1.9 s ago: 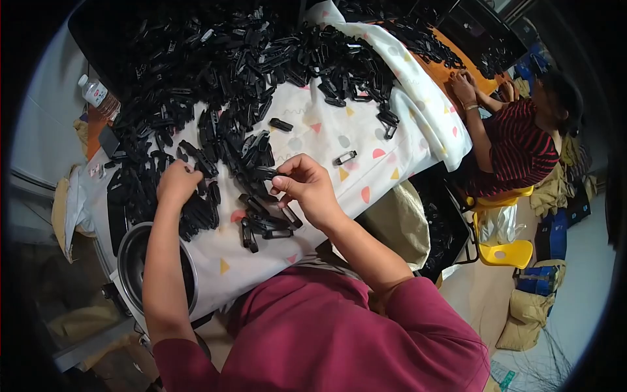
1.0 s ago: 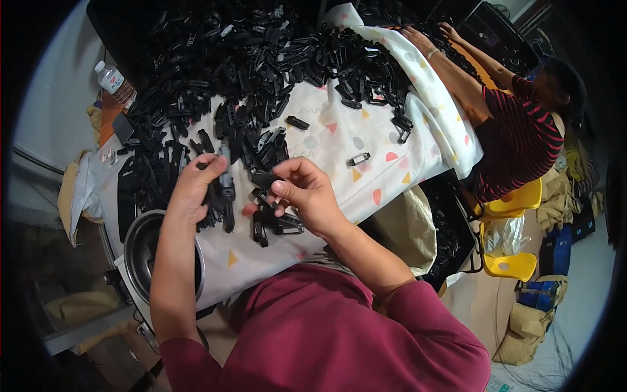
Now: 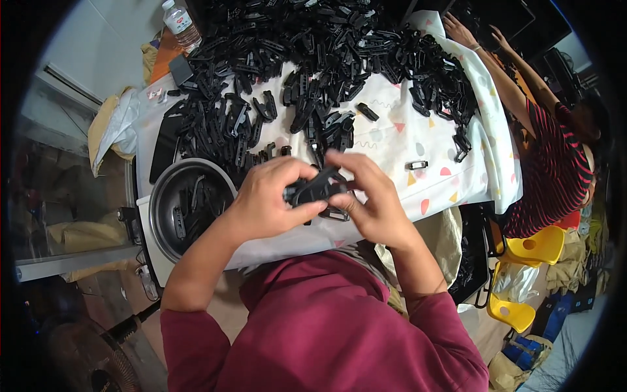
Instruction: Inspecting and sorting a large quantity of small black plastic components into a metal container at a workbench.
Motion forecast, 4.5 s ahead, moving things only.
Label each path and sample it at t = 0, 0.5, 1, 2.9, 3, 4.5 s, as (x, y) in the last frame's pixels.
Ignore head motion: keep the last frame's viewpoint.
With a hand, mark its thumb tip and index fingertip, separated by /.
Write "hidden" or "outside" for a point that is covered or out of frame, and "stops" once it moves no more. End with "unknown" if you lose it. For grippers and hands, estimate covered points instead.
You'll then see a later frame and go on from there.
black plastic clip: (318, 186) (207, 203) hidden hidden hidden hidden
black plastic clip: hidden hidden hidden (296, 169) (299, 162) (279, 136)
left hand: (318, 208)/(311, 180) (211, 214)/(200, 198) (268, 149)/(258, 145) (290, 179)/(283, 174) (289, 169)/(288, 167) (288, 156)/(289, 128)
right hand: (330, 199)/(332, 159) (357, 129)/(345, 117) (367, 151)/(365, 128) (352, 143)/(349, 128) (353, 145)/(350, 129) (341, 155)/(342, 134)

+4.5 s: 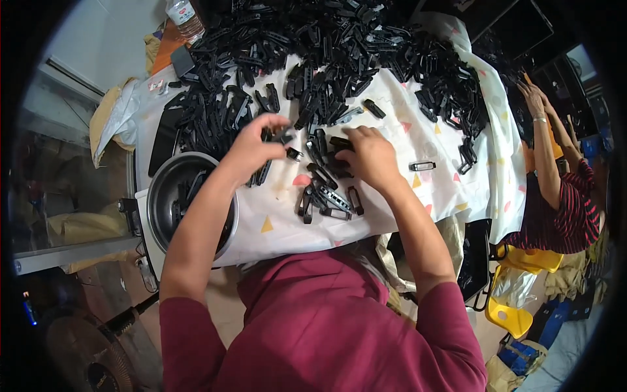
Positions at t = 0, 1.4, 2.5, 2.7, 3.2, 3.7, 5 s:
black plastic clip: (279, 134) (303, 153) hidden hidden hidden hidden hidden
black plastic clip: (341, 144) (340, 155) (276, 215) (198, 197) hidden hidden hidden
black plastic clip: hidden hidden hidden hidden (340, 153) (311, 183) (322, 194)
left hand: (288, 155)/(290, 126) (334, 167)/(324, 161) (262, 231)/(254, 208) (202, 211)/(187, 188) (280, 173)/(278, 171) (300, 188)/(301, 174) (318, 210)/(320, 176)
right hand: (342, 155)/(344, 134) (352, 173)/(353, 164) (314, 210)/(318, 179) (355, 154)/(358, 144) (352, 159)/(356, 150) (329, 193)/(325, 181) (336, 196)/(339, 176)

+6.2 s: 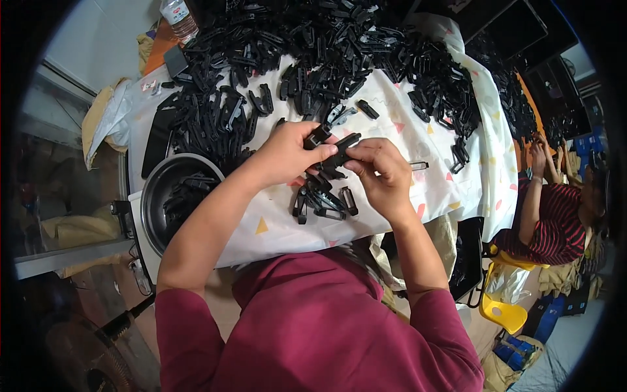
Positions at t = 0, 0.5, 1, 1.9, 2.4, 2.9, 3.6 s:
black plastic clip: (315, 137) (299, 188) hidden hidden hidden hidden hidden
black plastic clip: (340, 152) (322, 185) hidden hidden hidden hidden hidden
black plastic clip: hidden hidden hidden (323, 149) (327, 162) (329, 165) (186, 195)
left hand: (333, 151)/(331, 145) (312, 196)/(311, 173) (311, 116)/(305, 110) (301, 134)/(315, 135) (318, 191)/(318, 155) (321, 187)/(315, 155) (199, 201)/(182, 179)
right hand: (347, 165)/(350, 154) (326, 193)/(329, 166) (319, 145)/(317, 138) (333, 165)/(337, 145) (333, 185)/(339, 163) (337, 187)/(349, 175) (365, 163)/(372, 148)

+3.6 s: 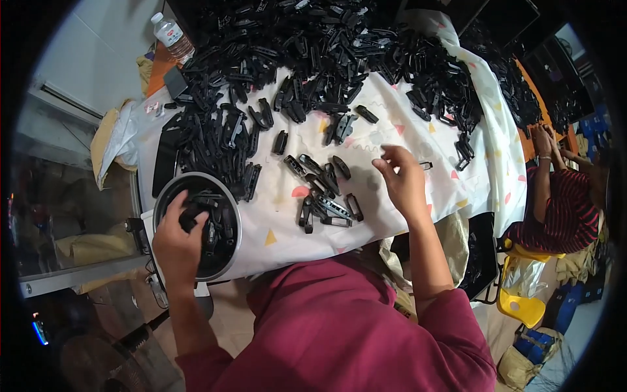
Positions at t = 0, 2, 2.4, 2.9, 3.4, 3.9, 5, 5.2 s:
black plastic clip: hidden (325, 186) (283, 123) (336, 119) (329, 153) hidden hidden hidden
black plastic clip: hidden hidden hidden (363, 150) (355, 153) (283, 136) hidden hidden
left hand: (209, 216)/(191, 196) (319, 202)/(325, 172) (298, 123)/(295, 126) (330, 126)/(322, 116) (342, 174)/(341, 153) (298, 148)/(295, 131) (340, 182)/(346, 164) (346, 187)/(351, 166)
right hand: (367, 169)/(373, 153) (337, 190)/(340, 167) (322, 164)/(333, 162) (364, 159)/(367, 150) (358, 172)/(359, 157) (334, 173)/(343, 164) (369, 183)/(370, 176) (374, 184)/(373, 177)

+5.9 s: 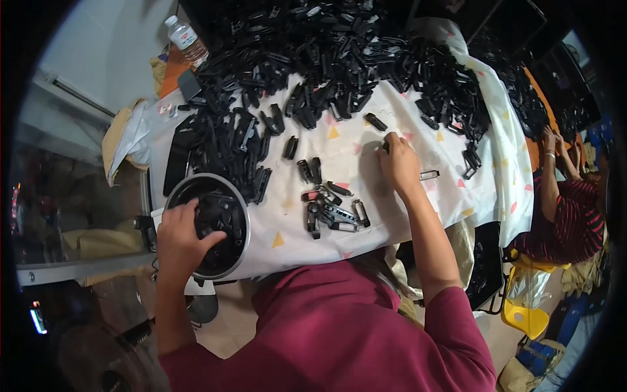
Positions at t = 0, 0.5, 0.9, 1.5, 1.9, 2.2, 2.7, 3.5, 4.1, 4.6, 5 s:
black plastic clip: (388, 147) (385, 173) (372, 158) (354, 152) (347, 175) hidden hidden hidden hidden hidden hidden
black clip with metal insert: (361, 213) (361, 213) (361, 213) (361, 213) (361, 213) (360, 211) (379, 180) (365, 174) stops
black plastic clip: hidden hidden hidden hidden hidden hidden (312, 103) (280, 183) (282, 193) (306, 203) (311, 215)
left hand: (212, 234)/(197, 208) (288, 104)/(278, 103) (314, 97)/(301, 100) (349, 147)/(350, 135) (337, 189)/(341, 169) (314, 118)/(328, 112) (317, 116)/(308, 109) (256, 172)/(266, 170) (258, 184)/(267, 180) (282, 199)/(294, 186) (320, 242)/(298, 214)
right hand: (380, 156)/(386, 140) (380, 163)/(383, 155) (381, 163)/(378, 158) (365, 166)/(366, 150) (353, 193)/(360, 153) (361, 222)/(370, 202) (373, 190)/(382, 183) (371, 197)/(373, 187) (328, 211)/(334, 202) (324, 213)/(328, 206) (322, 224)/(329, 218)

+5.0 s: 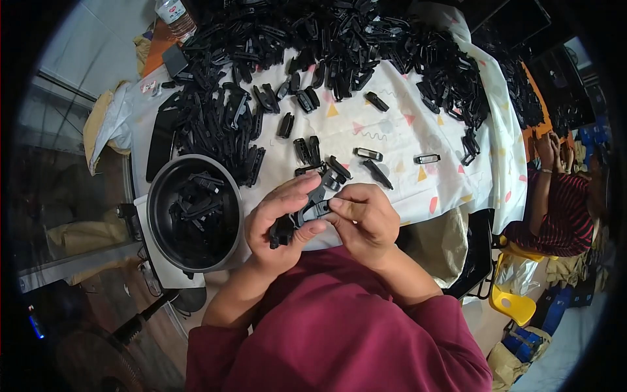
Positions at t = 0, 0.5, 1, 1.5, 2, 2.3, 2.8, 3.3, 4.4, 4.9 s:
black plastic clip: (315, 199) (315, 208) (205, 196) hidden hidden hidden hidden hidden hidden hidden
black plastic clip: hidden hidden (312, 149) (312, 149) (313, 144) (413, 125) (388, 177) (356, 183) hidden hidden
bunch of black clips: hidden hidden hidden hidden hidden hidden hidden hidden (339, 182) (425, 125)
left hand: (327, 229)/(303, 198) (315, 232)/(296, 198) (211, 206)/(185, 176) (321, 210)/(304, 174) (293, 154)/(282, 137) (342, 162)/(345, 154) (374, 180)/(375, 176) (343, 198)/(348, 173) (297, 181)/(288, 158) (292, 159)/(290, 140)
right hand: (326, 209)/(336, 202) (315, 222)/(332, 195) (354, 185)/(358, 168) (353, 182)/(353, 166) (315, 151)/(326, 143) (403, 137)/(414, 138) (389, 197)/(393, 188) (358, 194)/(368, 168) (335, 195)/(331, 181) (422, 134)/(423, 123)

